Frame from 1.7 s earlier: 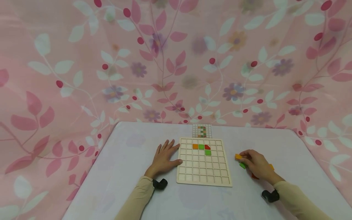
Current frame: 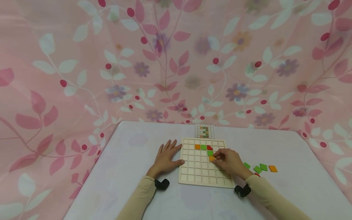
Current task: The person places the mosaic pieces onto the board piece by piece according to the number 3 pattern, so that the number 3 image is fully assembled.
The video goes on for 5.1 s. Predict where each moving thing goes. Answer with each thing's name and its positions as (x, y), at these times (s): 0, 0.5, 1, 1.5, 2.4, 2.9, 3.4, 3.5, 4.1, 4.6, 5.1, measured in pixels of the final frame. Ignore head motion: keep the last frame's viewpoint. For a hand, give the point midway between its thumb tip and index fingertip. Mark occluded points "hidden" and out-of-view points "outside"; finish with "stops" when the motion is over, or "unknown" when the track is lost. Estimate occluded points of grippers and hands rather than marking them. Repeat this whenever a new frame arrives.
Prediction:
green square tile: (247, 166) (247, 166) (247, 166) (247, 166) (247, 166) (247, 166) (246, 166) (246, 166) (240, 161) (229, 158) (217, 156)
right hand: (213, 160) (212, 161) (211, 161) (211, 161) (230, 159) (246, 168) (248, 169) (248, 169) (243, 164) (230, 160) (218, 157)

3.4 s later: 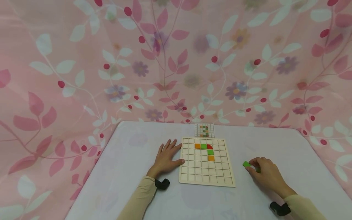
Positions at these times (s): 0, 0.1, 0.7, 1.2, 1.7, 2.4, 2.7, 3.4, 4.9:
green square tile: (246, 164) (247, 165) (241, 160) (229, 157) (217, 156) (207, 159) stops
right hand: (248, 168) (249, 167) (243, 162) (231, 159) (218, 157) (208, 160) (206, 160) (205, 161) (244, 161)

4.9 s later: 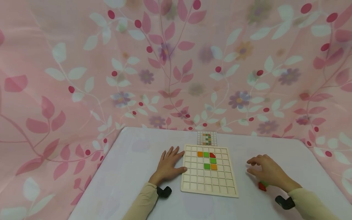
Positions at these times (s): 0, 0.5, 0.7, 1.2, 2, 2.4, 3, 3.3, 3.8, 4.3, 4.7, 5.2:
green square tile: (267, 175) (267, 175) (267, 175) (267, 175) (267, 175) (265, 174) (254, 173) (247, 171) (236, 171) (229, 171) (226, 169) (217, 171)
right hand: (247, 170) (268, 177) (271, 179) (269, 179) (270, 179) (268, 177) (256, 176) (249, 174) (237, 174) (230, 173) (227, 171) (218, 173)

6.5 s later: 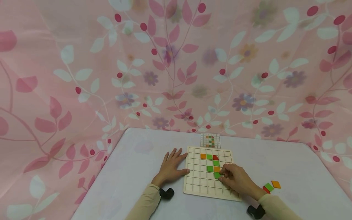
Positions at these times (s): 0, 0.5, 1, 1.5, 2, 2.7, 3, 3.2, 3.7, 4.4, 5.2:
right hand: (219, 178) (220, 179) (219, 179) (222, 176) (242, 175) (266, 189) (271, 192) (274, 193) (273, 193) (261, 193) (262, 193)

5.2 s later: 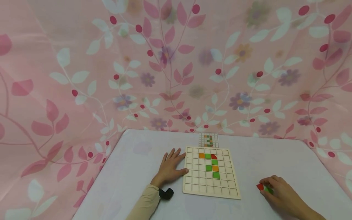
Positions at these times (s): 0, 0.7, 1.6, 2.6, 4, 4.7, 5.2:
red quarter-circle tile: (260, 187) (249, 184) (232, 182) (217, 182) stops
right hand: (260, 191) (249, 187) (231, 185) (216, 186) (215, 186) (215, 185) (223, 185)

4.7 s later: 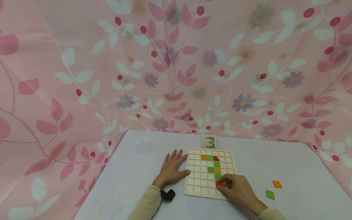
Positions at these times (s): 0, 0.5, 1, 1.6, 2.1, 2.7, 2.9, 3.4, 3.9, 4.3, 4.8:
green square tile: (270, 194) (270, 194) (270, 194) (270, 194) (271, 193) (273, 196) (273, 196) (273, 195) (265, 192) (254, 189) (243, 187)
right hand: (217, 187) (226, 187) (247, 186) (261, 194) (267, 196) (276, 202) (277, 202) (276, 200) (267, 195) (255, 192) (244, 191)

